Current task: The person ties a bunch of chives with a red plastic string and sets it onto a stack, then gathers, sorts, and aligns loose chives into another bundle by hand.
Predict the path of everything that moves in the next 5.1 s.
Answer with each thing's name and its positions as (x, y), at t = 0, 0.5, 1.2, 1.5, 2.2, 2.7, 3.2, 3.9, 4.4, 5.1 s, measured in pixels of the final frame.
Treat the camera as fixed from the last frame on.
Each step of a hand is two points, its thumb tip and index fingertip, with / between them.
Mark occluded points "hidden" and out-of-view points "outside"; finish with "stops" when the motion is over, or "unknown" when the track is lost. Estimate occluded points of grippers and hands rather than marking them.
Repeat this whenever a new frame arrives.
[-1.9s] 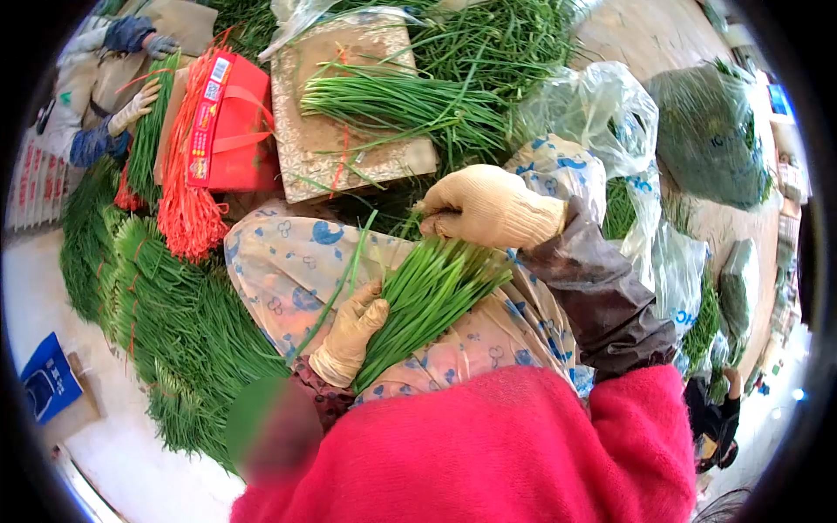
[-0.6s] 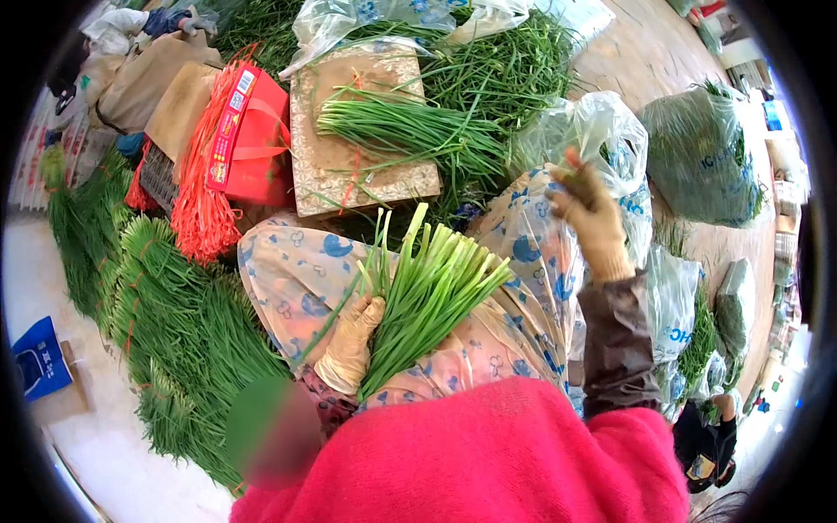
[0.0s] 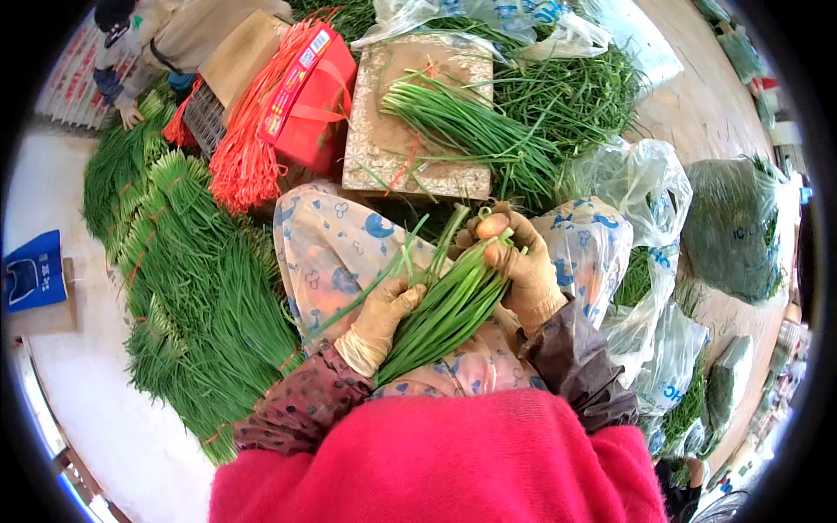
bunch of green chives: (447, 306) (435, 310) (665, 222) (732, 208) (490, 308) (478, 173) (588, 128) (516, 81) (527, 89) (500, 56)
left hand: (421, 289)/(432, 286) (409, 250)/(410, 236) (389, 266)/(390, 255) (431, 296)/(475, 120) (477, 258)/(488, 216) (413, 164)/(400, 139) (478, 285)/(485, 279) (391, 74)/(387, 76) (456, 146)/(476, 138) (407, 116)/(427, 99)
right hand: (489, 247)/(488, 216) (466, 236)/(462, 205) unknown

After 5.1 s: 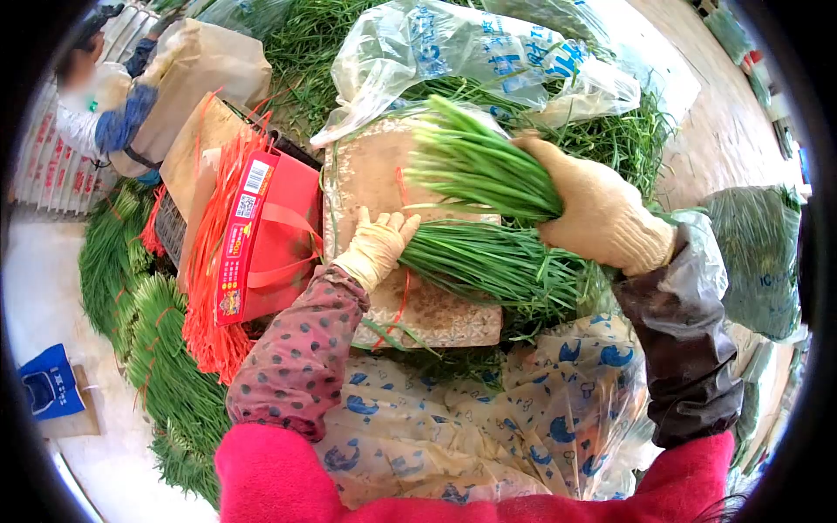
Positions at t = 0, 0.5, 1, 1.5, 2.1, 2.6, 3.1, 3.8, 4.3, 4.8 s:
bunch of green chives: (507, 177) (439, 234) (442, 237) (465, 241) stops
bunch of green chives: hidden hidden hidden hidden hidden hidden hidden hidden (458, 52) (457, 76)
clear plastic bag with blue print: (471, 59) (471, 59) (471, 59) (471, 59) (471, 59) (469, 20) (488, 65) (483, 48) stops
left hand: (392, 243)/(413, 215) (376, 256)/(378, 223) (387, 288)/(403, 250) (391, 254)/(400, 206) (387, 272)/(398, 204) (384, 264)/(396, 204) (388, 258)/(399, 206) (391, 244)/(399, 207) (393, 240)/(401, 202) (497, 156)/(488, 142)
right hand: (554, 219)/(523, 149) (443, 256)/(433, 212) (447, 243)/(430, 213) (426, 257)/(418, 215) (499, 150)/(497, 134) (521, 23)/(524, 28) (487, 102)/(496, 95) (470, 89)/(481, 78) (461, 39)/(470, 27) (455, 73)/(470, 59)

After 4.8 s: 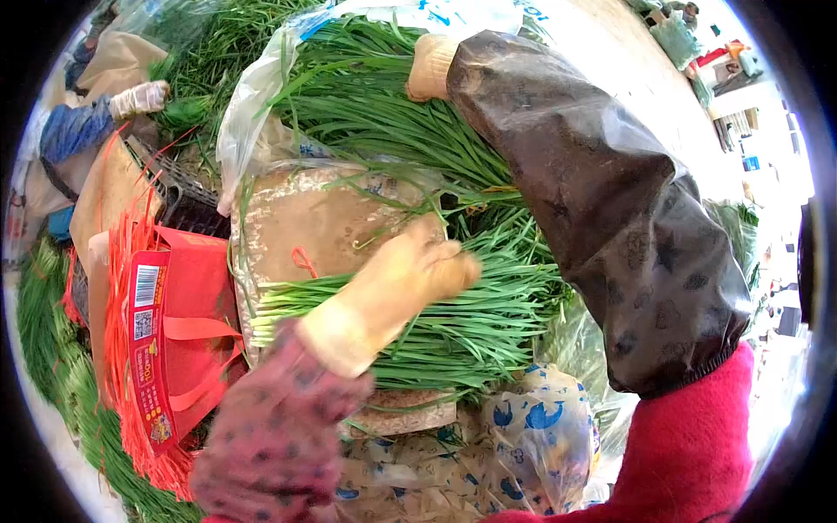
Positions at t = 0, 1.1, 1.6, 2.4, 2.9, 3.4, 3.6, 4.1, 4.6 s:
bunch of green chives: (399, 111) (424, 156) (412, 183) (500, 405) outside outside outside outside outside
left hand: (469, 262)/(445, 215) (390, 211)/(436, 189) (438, 221)/(449, 214) outside/(486, 487) outside/(318, 492) (402, 517)/(348, 481) outside outside outside
right hand: (397, 109)/(415, 87) (470, 227)/(505, 210) (496, 225)/(514, 224) (521, 502)/(444, 429) outside outside outside outside outside

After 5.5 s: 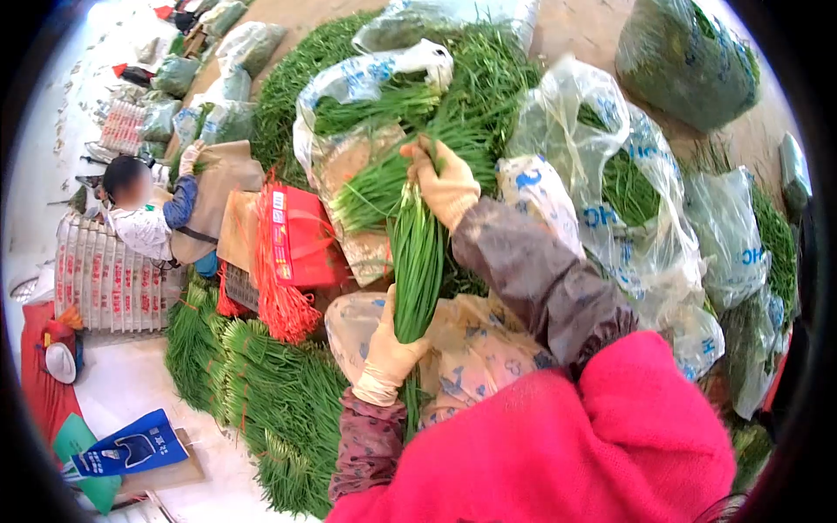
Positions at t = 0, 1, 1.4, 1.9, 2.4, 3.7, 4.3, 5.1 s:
bunch of green chives: (416, 281) (394, 319) (420, 331) (424, 331) (432, 330) (440, 338) (430, 332) (440, 336)
left hand: (428, 336)/(391, 285) (412, 363)/(388, 327) (426, 389)/(411, 345) (422, 389)/(402, 343) (421, 387)/(401, 346) (419, 399)/(404, 355) (429, 391)/(411, 354) (437, 385)/(411, 347)
right hand: (417, 157)/(409, 149) (431, 275)/(422, 283) (508, 166)/(495, 164) (447, 278)/(423, 247) (450, 292)/(442, 258) (503, 233)/(496, 217) (440, 199)/(438, 202) (438, 286)/(412, 264)

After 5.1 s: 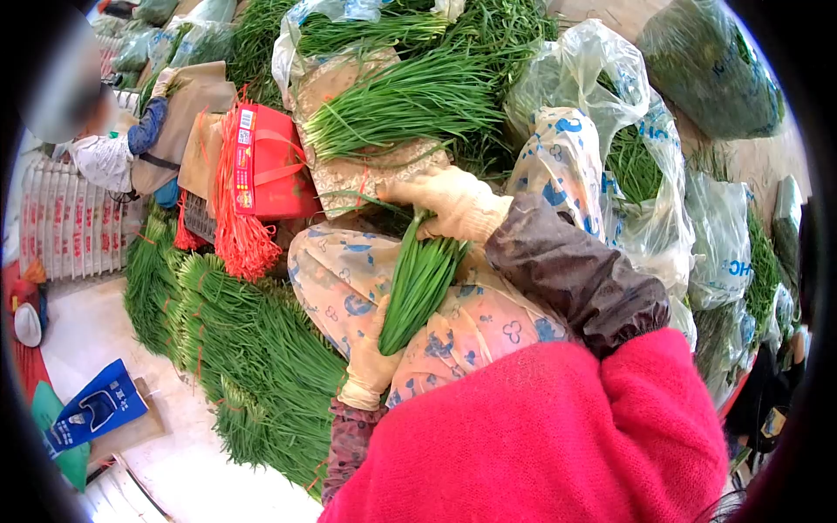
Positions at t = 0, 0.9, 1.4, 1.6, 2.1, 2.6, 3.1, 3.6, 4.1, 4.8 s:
bunch of green chives: (418, 285) (386, 290) (364, 283) (371, 287) (361, 284) (364, 281) (378, 283) (370, 275) (377, 279) (397, 273)
left hand: (411, 341)/(385, 295) (384, 368)/(387, 324) (371, 356)/(382, 322) (381, 355)/(388, 323) (367, 358)/(378, 334) (363, 356)/(374, 335) (375, 364)/(388, 338) (376, 358)/(389, 330) (378, 358)/(394, 328) (383, 361)/(400, 324)
right hand: (425, 228)/(397, 197) (523, 111)/(514, 108) (394, 279)/(382, 247) (382, 288)/(379, 276) (455, 162)/(455, 129) (424, 159)/(416, 155) (416, 255)/(409, 234) (408, 256)/(405, 243) (481, 156)/(486, 126) (422, 138)/(419, 129)

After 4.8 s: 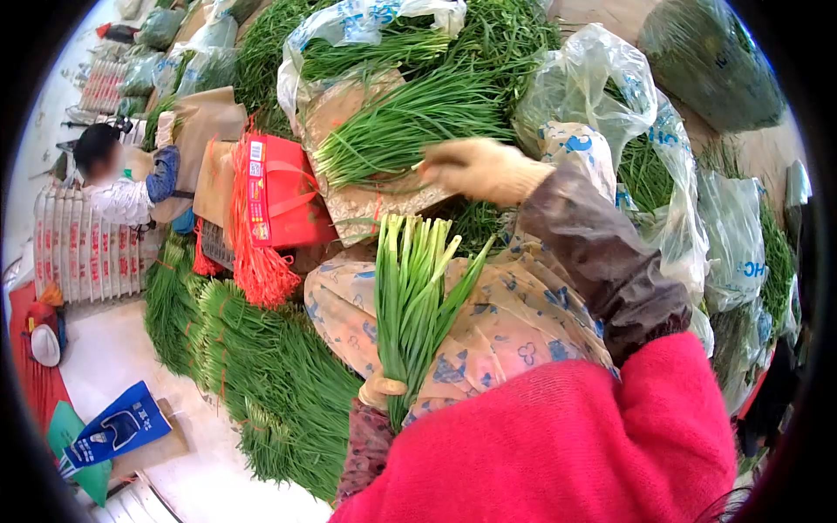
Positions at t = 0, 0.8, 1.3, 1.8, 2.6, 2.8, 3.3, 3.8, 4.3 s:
bunch of green chives: (413, 303) (366, 305) (334, 302) (342, 302) (429, 281) (436, 271) (449, 202) (358, 296) (437, 165)
left hand: (402, 388)/(419, 352) (377, 383)/(396, 351) (354, 376)/(375, 345) (356, 391)/(379, 365) (442, 356)/(435, 314) (446, 350)/(431, 304) (372, 354)/(337, 288) (381, 292)/(342, 254) (357, 217)/(337, 206)
right hand: (429, 173)/(426, 162) (538, 49)/(540, 49) (408, 283)/(371, 259) (490, 256)/(452, 203) (417, 213)/(409, 190) (419, 207)/(406, 177) outside (318, 332)/(259, 224) (429, 201)/(432, 168)

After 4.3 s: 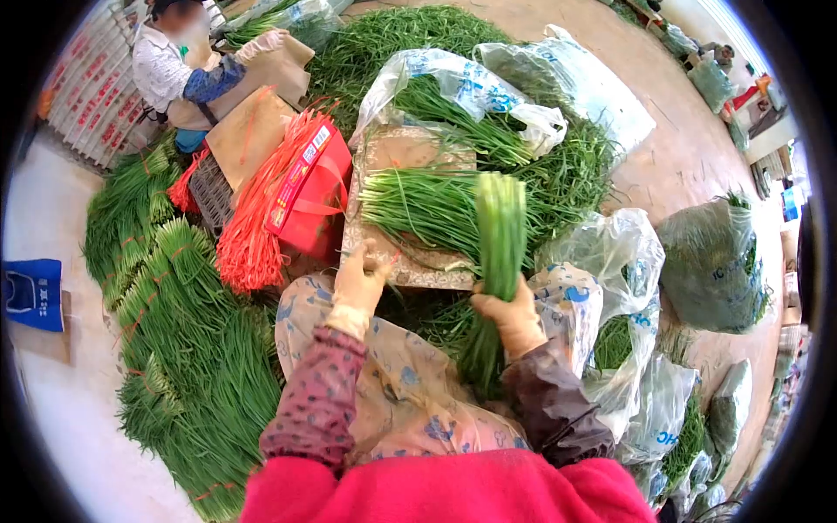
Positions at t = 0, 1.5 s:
bunch of green chives: (497, 275) (454, 195)
left hand: (390, 269)/(373, 245) (411, 232)/(428, 176)
right hand: (477, 300)/(489, 272) (437, 209)/(426, 176)

